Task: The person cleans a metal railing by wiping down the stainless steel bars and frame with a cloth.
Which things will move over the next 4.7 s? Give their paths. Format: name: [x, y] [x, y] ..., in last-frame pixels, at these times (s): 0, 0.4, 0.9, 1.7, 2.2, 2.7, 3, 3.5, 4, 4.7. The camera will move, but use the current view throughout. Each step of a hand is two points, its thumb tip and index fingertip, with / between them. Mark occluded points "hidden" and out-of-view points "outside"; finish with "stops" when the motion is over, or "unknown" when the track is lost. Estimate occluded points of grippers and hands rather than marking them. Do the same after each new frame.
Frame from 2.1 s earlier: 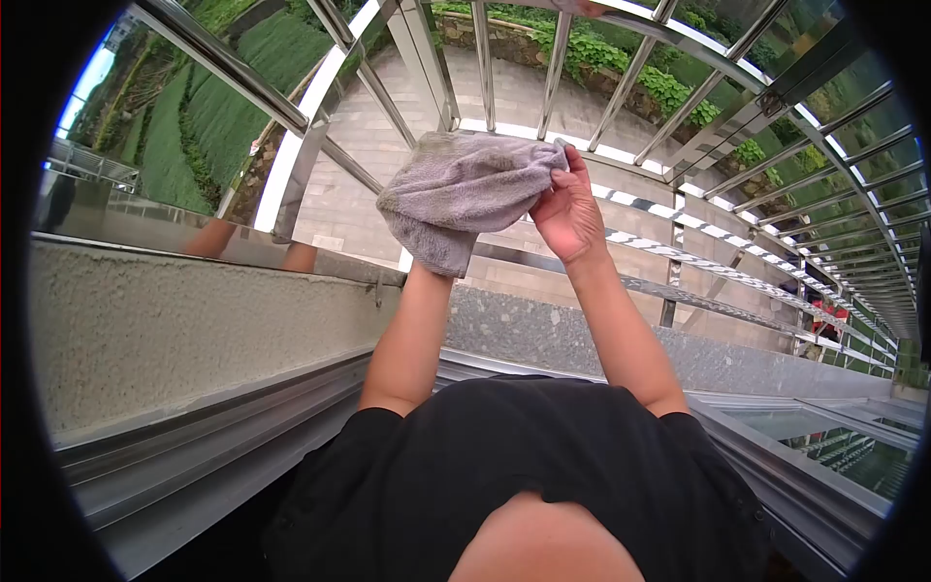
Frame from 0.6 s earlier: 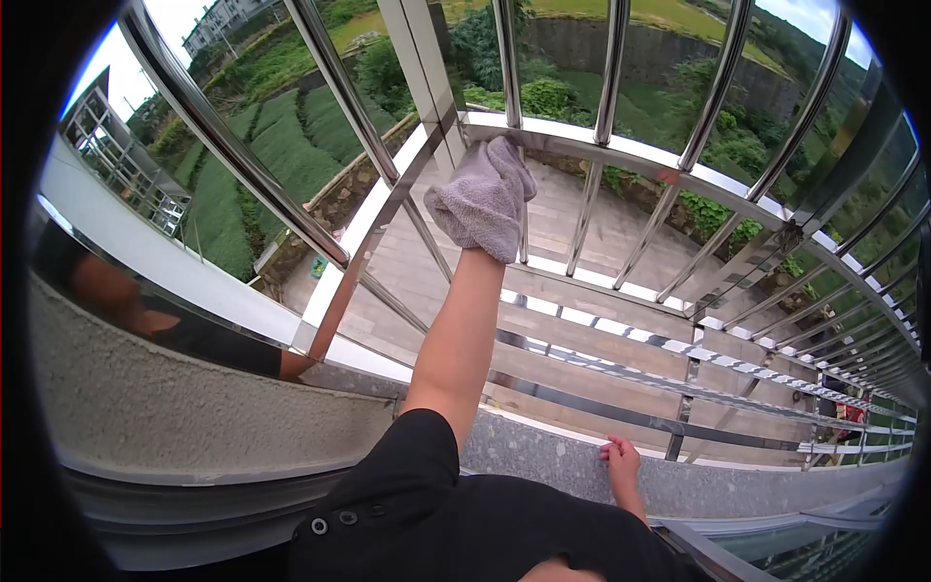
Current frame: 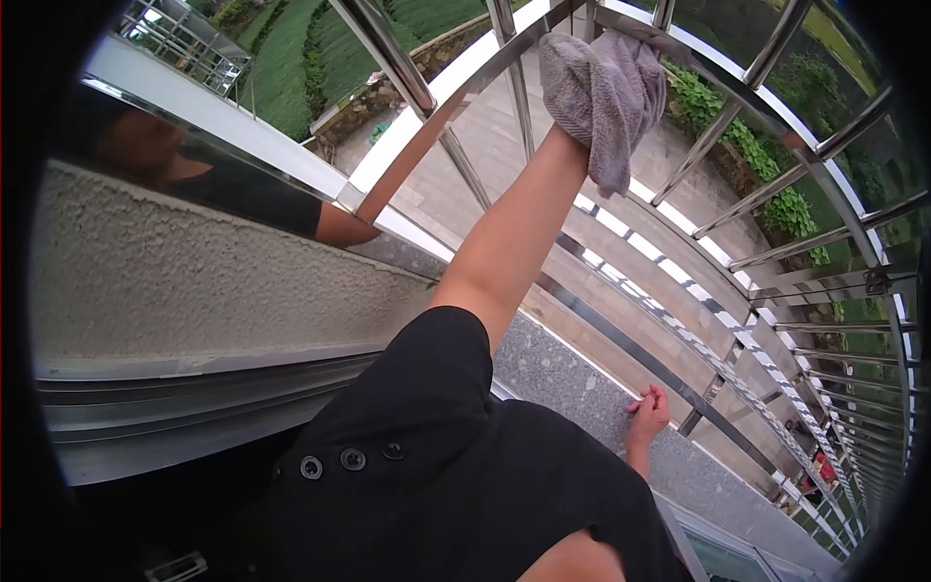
grey-purple cleaning cloth: [604, 99] [612, 114] [602, 182] [635, 149] [657, 127] [664, 124] [695, 138] [670, 150] [688, 139] [666, 173]
left hand: [627, 68]/[613, 60] [638, 75]/[626, 65] [654, 105]/[644, 93] unknown
right hand: [650, 395]/[649, 386] [655, 368]/[653, 361] [653, 372]/[658, 361] [655, 375]/[660, 366] stops

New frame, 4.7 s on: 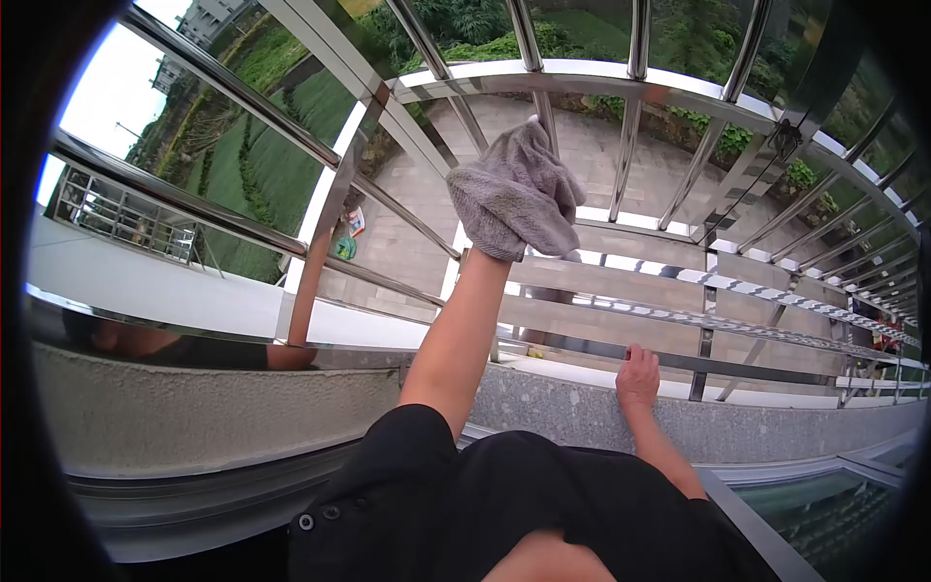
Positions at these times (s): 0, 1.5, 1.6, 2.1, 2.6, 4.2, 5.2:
grey-purple cleaning cloth: [515, 192] [640, 205] [620, 193] [599, 127] [677, 210] [738, 192] [740, 216]
left hand: [527, 171]/[527, 153] [498, 325]/[490, 310] [490, 331]/[483, 319] [496, 334]/[492, 323] stops
right hand: [632, 360]/[633, 353] [667, 172]/[633, 146] [650, 149]/[613, 126] [609, 94]/[594, 83] [727, 190]/[705, 158] [762, 155]/[752, 133] [773, 185]/[759, 165]

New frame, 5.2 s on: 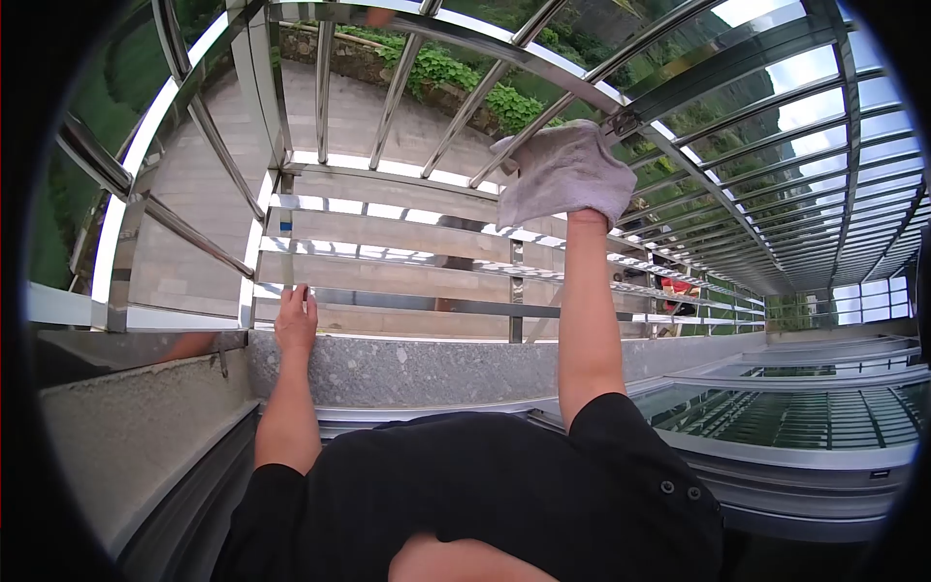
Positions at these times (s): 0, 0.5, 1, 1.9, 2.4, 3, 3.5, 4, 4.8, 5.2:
grey-purple cleaning cloth: [570, 175] [588, 178] [572, 155] [564, 159] [544, 164] [505, 213] [628, 162] [604, 158] stops
left hand: [310, 297]/[305, 287] [310, 298]/[305, 287] [311, 298]/[305, 285] [308, 299]/[303, 288] [310, 299]/[305, 286] [311, 298]/[305, 286] [310, 299]/[306, 287] [312, 300]/[306, 287] [312, 300]/[306, 288] [489, 147]/[503, 114]
right hand: [607, 152]/[596, 136] [557, 170]/[570, 148] [565, 139]/[572, 121] [560, 148]/[557, 141] [536, 156]/[537, 154] [497, 209]/[496, 203] [612, 132]/[632, 121] [602, 127]/[624, 115] [602, 127]/[617, 122] [594, 131]/[617, 120]

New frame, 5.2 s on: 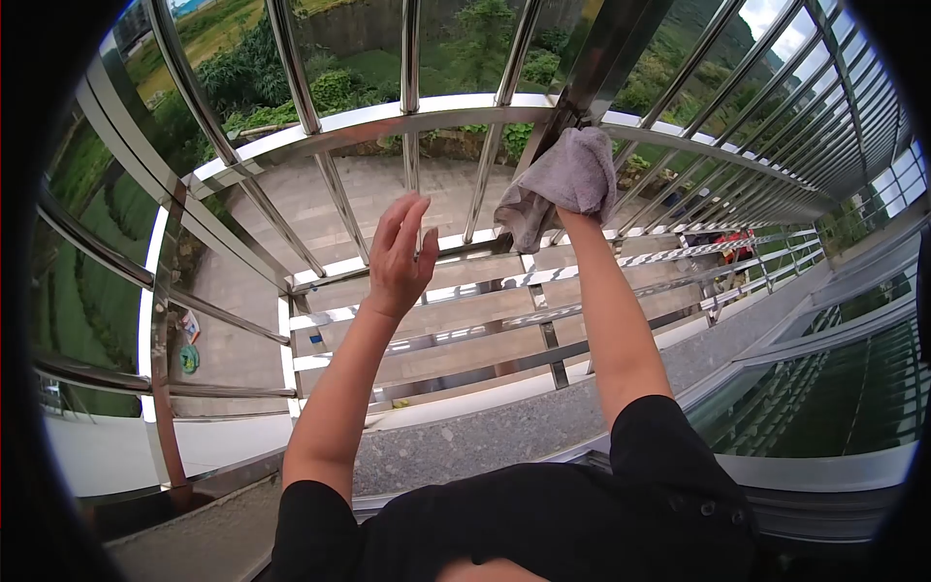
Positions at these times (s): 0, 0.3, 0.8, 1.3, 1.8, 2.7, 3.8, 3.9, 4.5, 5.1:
grey-purple cleaning cloth: [564, 180] [566, 183] [583, 208] [519, 120] [526, 106] [510, 118] [567, 264] [566, 258] [538, 175] [640, 239]
hinged stainless steel barred gate panel: [364, 124] [364, 124] [360, 117] [358, 103] [352, 102] [354, 105] [361, 124] stops
left hand: [429, 237]/[421, 203] [525, 94]/[501, 75] [519, 92]/[487, 92] [503, 65]/[471, 69] [501, 67]/[466, 69] [500, 65]/[470, 69] [532, 111]/[492, 103] [533, 111]/[492, 104] [531, 107]/[491, 100] [532, 116]/[500, 108]
right hand: [548, 155]/[567, 131] [547, 159]/[564, 136] [550, 198]/[575, 169] [509, 89]/[529, 76] [503, 84]/[518, 75] [497, 93]/[513, 76] [551, 243]/[554, 221] [560, 229]/[552, 210] [569, 122]/[564, 126] [679, 198]/[664, 178]

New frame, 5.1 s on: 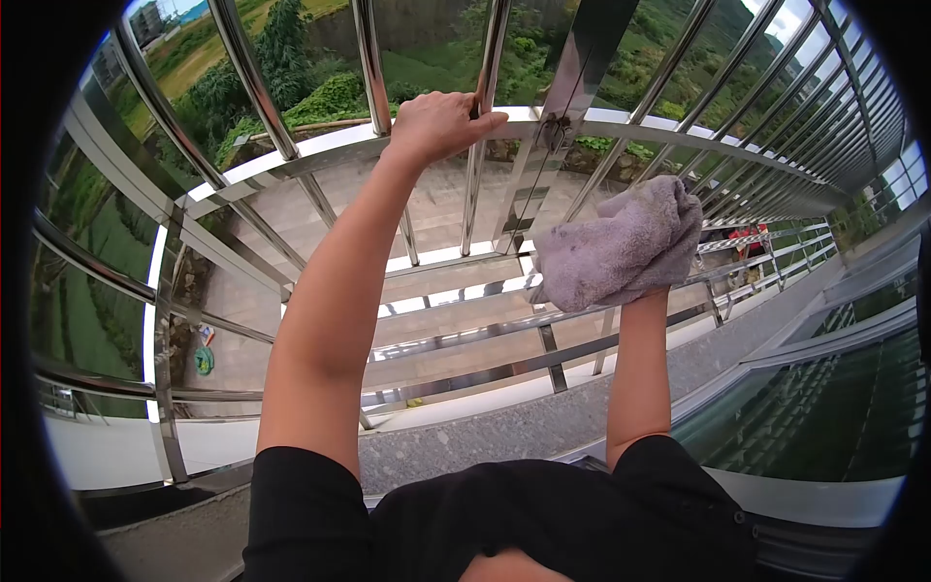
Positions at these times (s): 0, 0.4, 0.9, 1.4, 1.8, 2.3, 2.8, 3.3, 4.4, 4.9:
grey-purple cleaning cloth: [623, 244] [576, 230] [581, 197] [607, 164] [588, 222] [547, 188] [527, 192] [517, 189] [513, 211] [539, 204]
left hand: [505, 121]/[476, 114] [507, 120]/[474, 111] [510, 122]/[473, 116] [506, 122]/[474, 118] [504, 121]/[478, 116] [505, 131]/[475, 119] [507, 130]/[472, 118] [508, 131]/[473, 119] [504, 131]/[471, 120] [493, 135]/[468, 132]
right hand: [665, 199]/[648, 178] [586, 185]/[574, 170] [572, 151]/[562, 149] [631, 124]/[618, 105] [576, 191]/[583, 171] [520, 168]/[534, 149] [486, 181]/[509, 149] [482, 170]/[505, 144] [486, 194]/[502, 172] [536, 163]/[555, 145]

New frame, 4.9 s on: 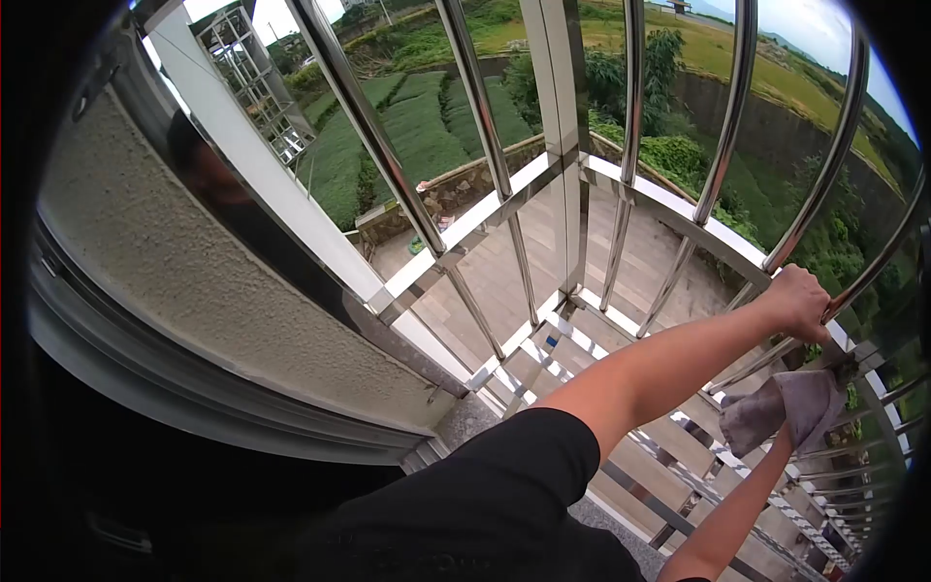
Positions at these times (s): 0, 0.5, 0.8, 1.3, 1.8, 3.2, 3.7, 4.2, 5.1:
grey-purple cleaning cloth: [788, 407] [776, 420] [758, 446] [682, 433] [566, 434] [571, 234] [582, 300] [613, 229] [601, 327]
left hand: [819, 339]/[805, 319] [818, 345]/[807, 319] [814, 350]/[820, 281] [612, 477]/[612, 474] [508, 364]/[567, 366] [516, 412]/[512, 390] stops
right hand: [812, 376]/[832, 373] [804, 401]/[817, 398] [783, 442]/[787, 421] [656, 421]/[680, 401] [549, 479]/[573, 457] [585, 204]/[580, 197] [592, 293]/[585, 289] [605, 220]/[615, 209] [587, 339]/[598, 326]

